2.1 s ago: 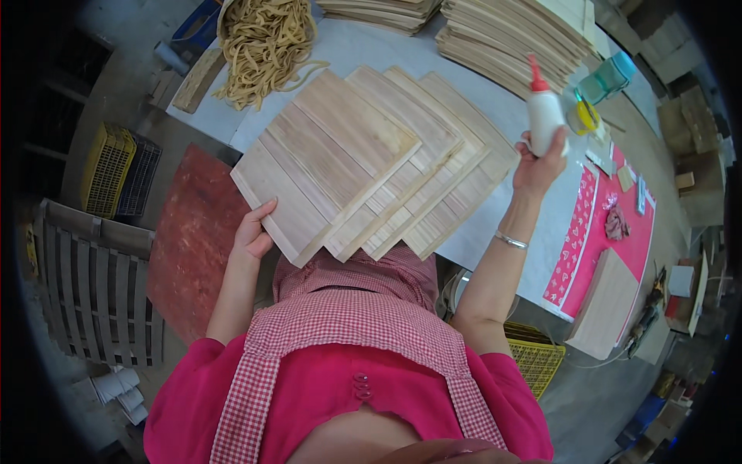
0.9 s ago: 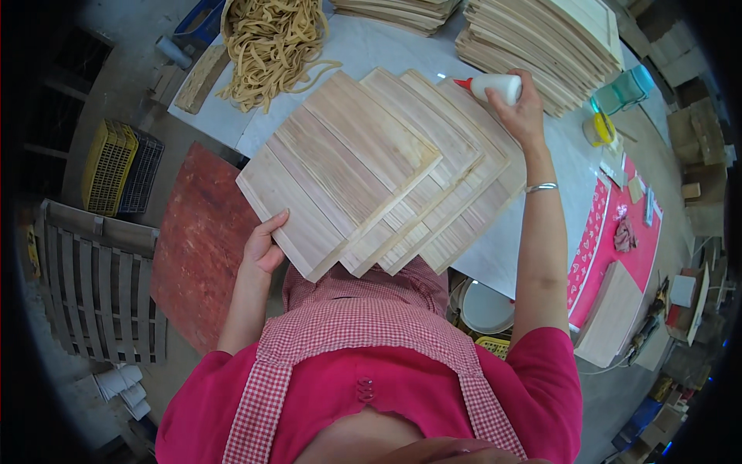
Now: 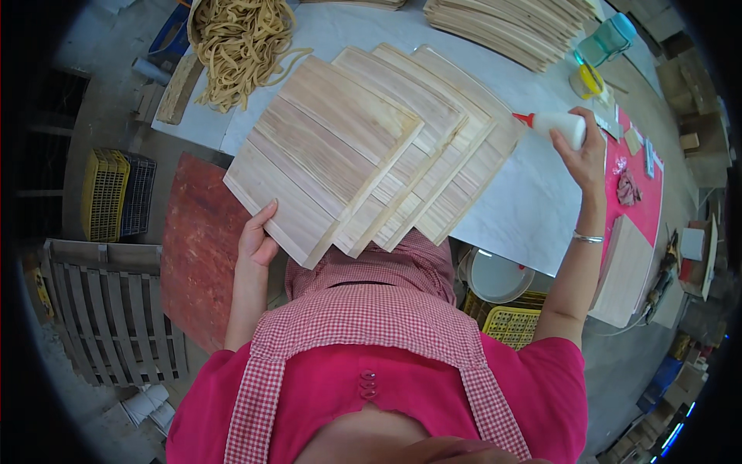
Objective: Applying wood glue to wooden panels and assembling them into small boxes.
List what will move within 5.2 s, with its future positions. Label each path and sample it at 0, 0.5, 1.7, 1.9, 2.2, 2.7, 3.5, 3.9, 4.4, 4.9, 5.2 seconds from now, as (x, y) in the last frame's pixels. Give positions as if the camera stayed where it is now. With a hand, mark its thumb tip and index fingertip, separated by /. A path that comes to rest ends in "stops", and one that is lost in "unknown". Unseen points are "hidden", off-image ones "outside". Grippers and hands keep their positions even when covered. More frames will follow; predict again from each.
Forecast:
white glue bottle with red nozzle: (558, 126) (539, 100) (537, 120) (542, 113) (427, 52) (404, 44) (431, 60) (350, 46) (390, 69) (498, 146) (493, 156)
left hand: (272, 203)/(280, 192) (279, 204)/(288, 193) (279, 204)/(289, 194) (280, 205)/(289, 195) (283, 206)/(294, 196) stops
right hand: (555, 132)/(571, 114) (543, 96)/(552, 99) (536, 120)/(556, 104) (536, 107)/(555, 102) (423, 46)/(446, 42) (397, 45)/(421, 24) (433, 52)/(452, 50) (340, 45)/(369, 27) (383, 72)/(403, 43) (502, 141)/(519, 131) (505, 154)/(512, 149)

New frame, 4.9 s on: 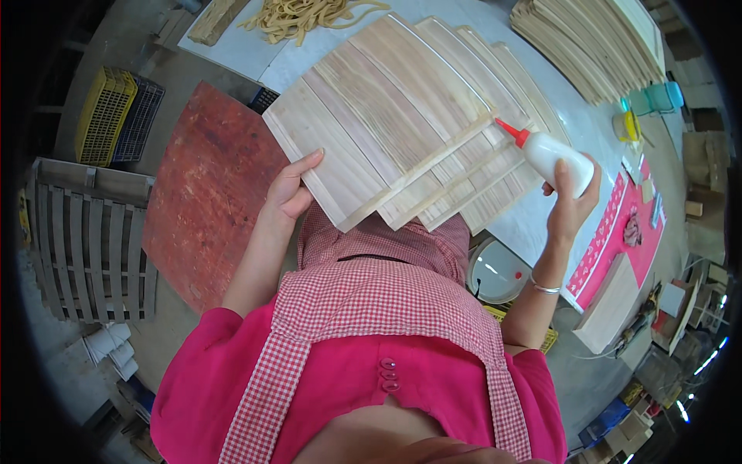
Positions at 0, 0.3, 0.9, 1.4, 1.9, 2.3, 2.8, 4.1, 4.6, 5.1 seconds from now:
white glue bottle with red nozzle: (555, 161) (546, 169) (501, 194) (421, 239) (420, 238) (510, 222) (562, 167) (462, 242) (562, 201) (572, 179)
right hand: (563, 160)/(575, 155) (560, 171)/(561, 167) (510, 194)/(521, 185) (424, 242)/(450, 219) (426, 242)/(453, 220) (523, 232)/(525, 214) (575, 169)/(572, 173) (469, 244)/(486, 231) (574, 207)/(570, 206) (586, 178)/(581, 185)

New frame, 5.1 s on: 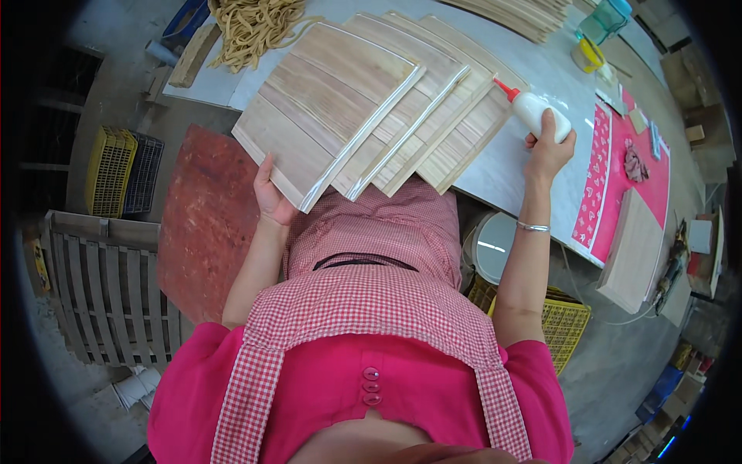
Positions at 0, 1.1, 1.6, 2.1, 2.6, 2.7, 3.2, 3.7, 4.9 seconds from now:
white glue bottle with red nozzle: (539, 116) (456, 207) (534, 194) (566, 167) (581, 138) (581, 133) (577, 127) (544, 176) (544, 182)
right hand: (552, 109)/(552, 121) (470, 200)/(483, 191) (551, 197)/(541, 190) (583, 173)/(573, 169) (594, 138)/(588, 142) (594, 133)/(588, 138) (587, 124)/(584, 128) (558, 169)/(555, 168) (558, 184)/(561, 179)

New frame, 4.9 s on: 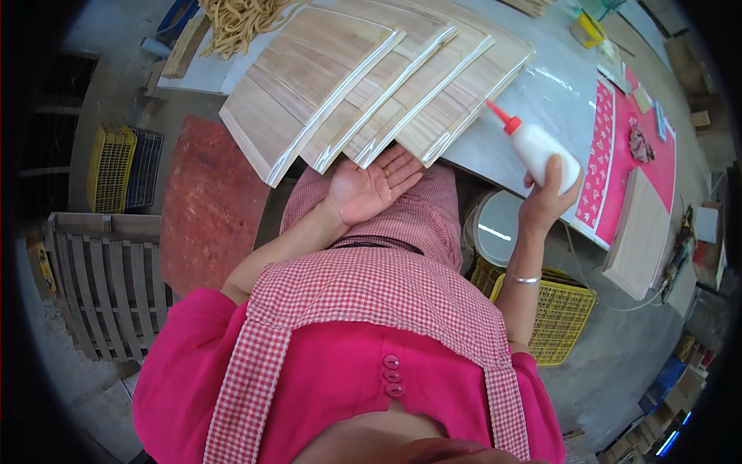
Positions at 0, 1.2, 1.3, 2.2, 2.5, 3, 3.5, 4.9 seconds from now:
white glue bottle with red nozzle: (543, 154) (554, 151) (577, 141) (617, 101) (623, 99) (625, 110) stops
wooden panel: (307, 88) (307, 88) (307, 88) (307, 88) (310, 82) (278, 83) (173, 70) (160, 66)
wooden panel: (377, 84) (377, 84) (377, 84) (377, 84) (377, 84) (377, 84) (373, 60) (411, 66)
wooden panel: (417, 88) (417, 88) (417, 88) (417, 88) (417, 88) (417, 88) (417, 88) (473, 101)
left hand: (368, 142)/(405, 147) (369, 143)/(405, 152) (363, 147)/(399, 153) (323, 159)/(350, 154) (265, 147)/(290, 133) (228, 121)/(250, 105) (166, 150)/(182, 111) (174, 168)/(189, 128)
right hand: (558, 157)/(561, 153) (571, 156)/(569, 154) (589, 149)/(590, 152) (614, 99)/(628, 119) (617, 90)/(634, 103) (454, 78)/(467, 54) (308, 111)/(305, 82) (340, 116)/(335, 80)

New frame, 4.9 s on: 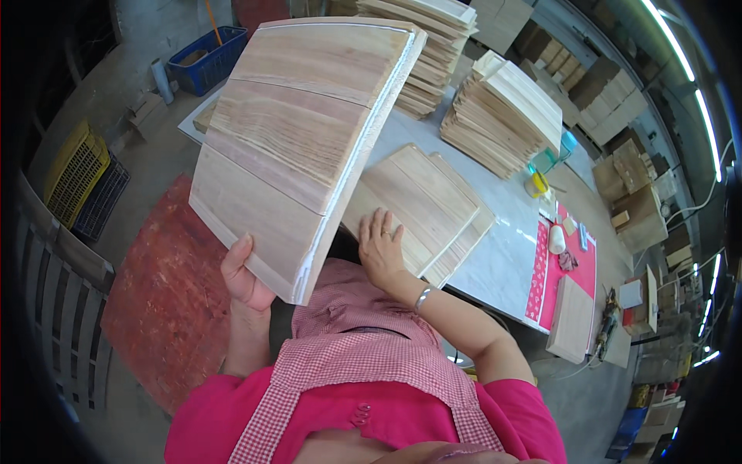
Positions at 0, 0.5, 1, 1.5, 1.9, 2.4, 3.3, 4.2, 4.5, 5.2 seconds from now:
wooden panel: (299, 145) (231, 132) (254, 127) (330, 155) (364, 171) (392, 177) (410, 171) (406, 175) (400, 177) (398, 175)
wooden panel: (412, 211) outside (531, 68) (541, 131) stops
wooden panel: (460, 246) (495, 2) hidden hidden hidden hidden hidden hidden hidden hidden
wooden panel: (455, 247) (455, 247) (455, 247) (432, 231) (437, 236) (442, 241) stops
thin plywood sheet: (572, 319) (572, 319) (572, 319) (572, 319) (572, 319) (572, 319) (572, 319) (546, 198) (506, 164) (496, 165)
left hand: (241, 244)/(261, 210) (214, 245)/(227, 208) (218, 231)/(231, 204) (289, 235)/(279, 207) (361, 239)/(361, 231) (380, 238)/(378, 230) (365, 240)/(359, 228) (385, 238)/(380, 226) (383, 241)/(380, 233) (380, 241)/(379, 234)
right hand: (363, 243)/(370, 214) (565, 78)/(554, 30) (439, 20)/outside (407, 275)/(403, 239) unknown

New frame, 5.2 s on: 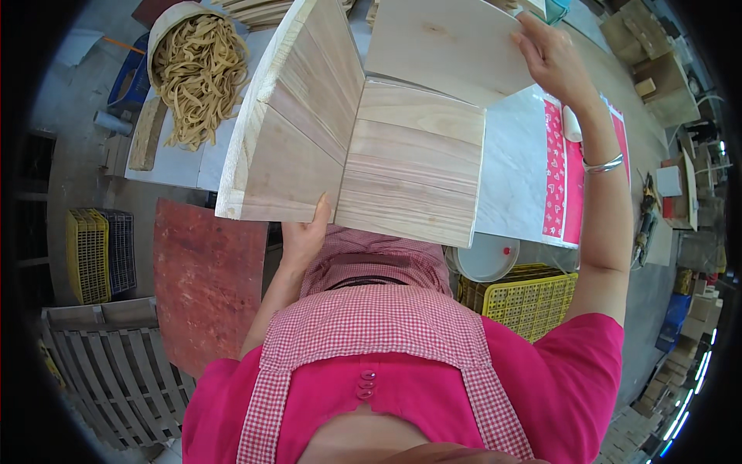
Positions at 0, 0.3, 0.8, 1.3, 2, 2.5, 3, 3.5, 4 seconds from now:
wooden panel: (297, 128) (300, 127) (302, 127) (318, 122) (319, 122) (327, 116) (321, 111) (310, 108) (310, 110)
thin plywood sheet: (450, 46) (445, 44) (436, 43) (432, 40) (433, 40) (439, 37) (443, 45) stops
left hand: (325, 199)/(323, 189) (328, 199)/(323, 188) (331, 202)/(325, 190) (334, 205)/(325, 188) (337, 210)/(331, 195) (340, 207)/(333, 192) (336, 202)/(326, 181) stops
right hand: (516, 35)/(519, 24) (506, 28)/(507, 13) (483, 22)/(494, 8) (476, 27)/(487, 7) (478, 31)/(492, 19) (477, 26)/(491, 13) outside/(577, 6) outside/(515, 12) outside

